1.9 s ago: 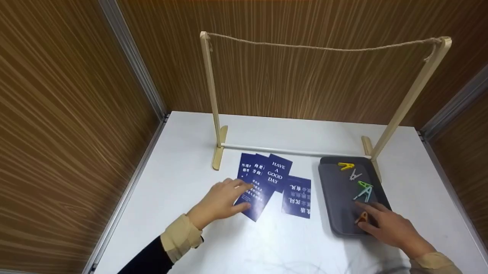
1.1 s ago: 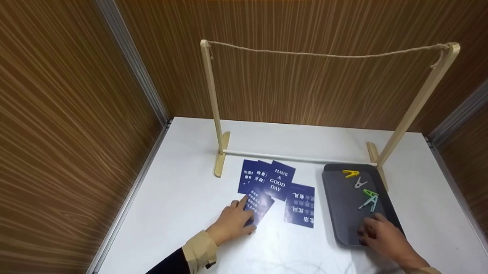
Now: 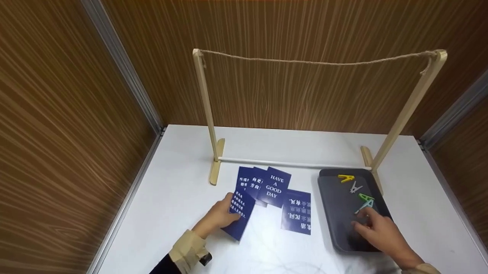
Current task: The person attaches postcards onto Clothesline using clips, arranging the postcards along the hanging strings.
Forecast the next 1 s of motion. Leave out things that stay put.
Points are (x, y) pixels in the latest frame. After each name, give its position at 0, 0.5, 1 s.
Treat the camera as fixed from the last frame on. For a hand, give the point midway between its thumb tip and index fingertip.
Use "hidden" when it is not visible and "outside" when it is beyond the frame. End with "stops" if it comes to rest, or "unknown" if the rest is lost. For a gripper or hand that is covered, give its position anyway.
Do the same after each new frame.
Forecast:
navy postcard with four lines of small Chinese text: (238, 214) (245, 181) (242, 137)
left hand: (244, 203) (245, 171) (240, 133)
right hand: (357, 219) (343, 188) (308, 137)

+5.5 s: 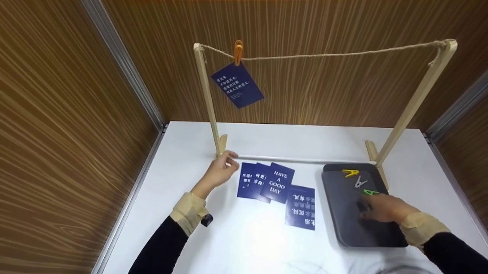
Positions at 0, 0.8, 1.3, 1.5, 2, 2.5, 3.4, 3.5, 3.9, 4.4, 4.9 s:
navy HAVE A GOOD DAY postcard: (278, 183) (278, 183) (278, 183) (278, 183) (269, 193) (265, 195) (255, 195) (254, 194) (252, 194) (247, 193) (243, 191)
navy postcard with two lines of large Chinese text: (260, 180) (260, 180) (260, 180) (260, 180) (253, 193) (248, 194) (243, 200) (242, 202) (242, 207) (248, 207) (248, 207)
navy postcard with three lines of Chinese text: (246, 180) (247, 181) (247, 180) (247, 181) (243, 188) (241, 184) (236, 205) (237, 206) (240, 207) (245, 209) (249, 211)
light teal clothespin with hook: hidden (368, 204) (363, 198) (363, 199) (363, 201) (365, 197) (362, 194) (361, 194) (358, 193) (355, 191) (338, 153)
left hand: (242, 159) (248, 181) (252, 184) (254, 187) (250, 193) (250, 189) (245, 185) stops
right hand: (362, 207) (370, 202) (361, 195) (363, 193) (362, 200) (363, 195) (360, 187) (358, 190) (356, 191) (354, 188) (337, 153)

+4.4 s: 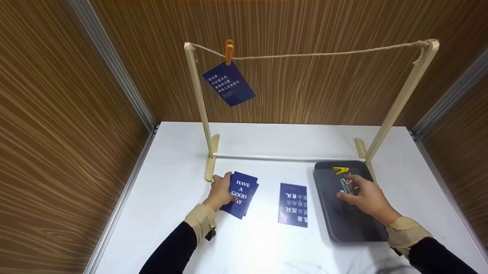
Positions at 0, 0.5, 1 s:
navy HAVE A GOOD DAY postcard: (240, 193) (236, 190) (264, 136)
light teal clothespin with hook: (345, 187) (328, 151) (295, 77)
left hand: (239, 184) (236, 184) (262, 139)
right hand: (345, 185) (328, 151) (295, 76)

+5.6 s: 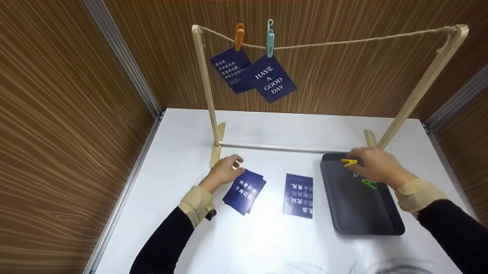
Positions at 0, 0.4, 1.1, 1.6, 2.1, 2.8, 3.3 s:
navy postcard with two lines of large Chinese text: (244, 191) (245, 191) (244, 194) (242, 192) (245, 178) (273, 145) (297, 91)
green clothespin: (369, 183) (365, 182) (365, 190) hidden hidden (340, 115) (322, 33)
left hand: (247, 163) (248, 180) (248, 187) (247, 182) (252, 169) (276, 128) (292, 88)
right hand: (352, 160) (362, 179) (365, 191) (367, 192) (360, 175) (340, 109) (321, 31)

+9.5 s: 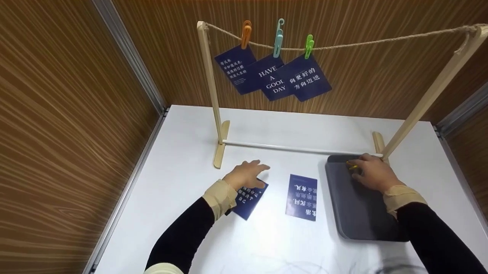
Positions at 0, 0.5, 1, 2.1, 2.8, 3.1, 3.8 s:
navy postcard with three lines of Chinese text: (247, 197) (247, 199) (247, 205) (277, 165) (305, 136) (318, 119) (334, 86)
yellow clothespin: (353, 168) (352, 178) (346, 181) (341, 178) (348, 123) (358, 70) (355, 35)
left hand: (271, 175) (266, 192) (261, 193) (273, 154) (294, 125) (302, 110) (320, 81)
right hand: (355, 167) (354, 177) (351, 182) (341, 175) (347, 119) (360, 64) (359, 25)

